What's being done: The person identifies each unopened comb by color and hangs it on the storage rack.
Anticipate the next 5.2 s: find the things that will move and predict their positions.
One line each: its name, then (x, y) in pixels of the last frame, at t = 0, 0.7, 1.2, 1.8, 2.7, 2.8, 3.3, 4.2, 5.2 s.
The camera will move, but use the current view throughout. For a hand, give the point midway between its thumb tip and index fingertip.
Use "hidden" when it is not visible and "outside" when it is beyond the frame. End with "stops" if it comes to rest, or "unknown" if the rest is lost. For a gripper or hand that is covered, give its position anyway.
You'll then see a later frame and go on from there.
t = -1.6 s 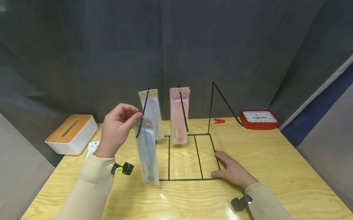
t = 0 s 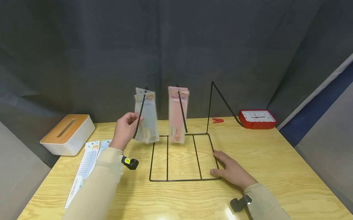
blue comb in clear packaging: (103, 150) (103, 150) (106, 167) (111, 180) (136, 188) (135, 186) (140, 171) (140, 170) (151, 123)
left hand: (149, 118) (120, 134) (118, 141) (129, 150) (141, 151) (140, 148) (139, 135) (136, 135) (147, 99)

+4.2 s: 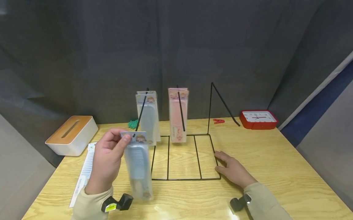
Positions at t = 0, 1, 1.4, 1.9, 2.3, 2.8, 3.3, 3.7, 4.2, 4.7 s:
blue comb in clear packaging: (138, 165) (151, 123) (152, 120) stops
pale blue wide-tooth comb in white packaging: (85, 173) (85, 173) (85, 173) (97, 162) (96, 165) (101, 177) (115, 176) (128, 181) (138, 176) hidden
left hand: (137, 134) (147, 100) (138, 114) (106, 140) (103, 148) (114, 151) (130, 145) (136, 147) (145, 140) unknown

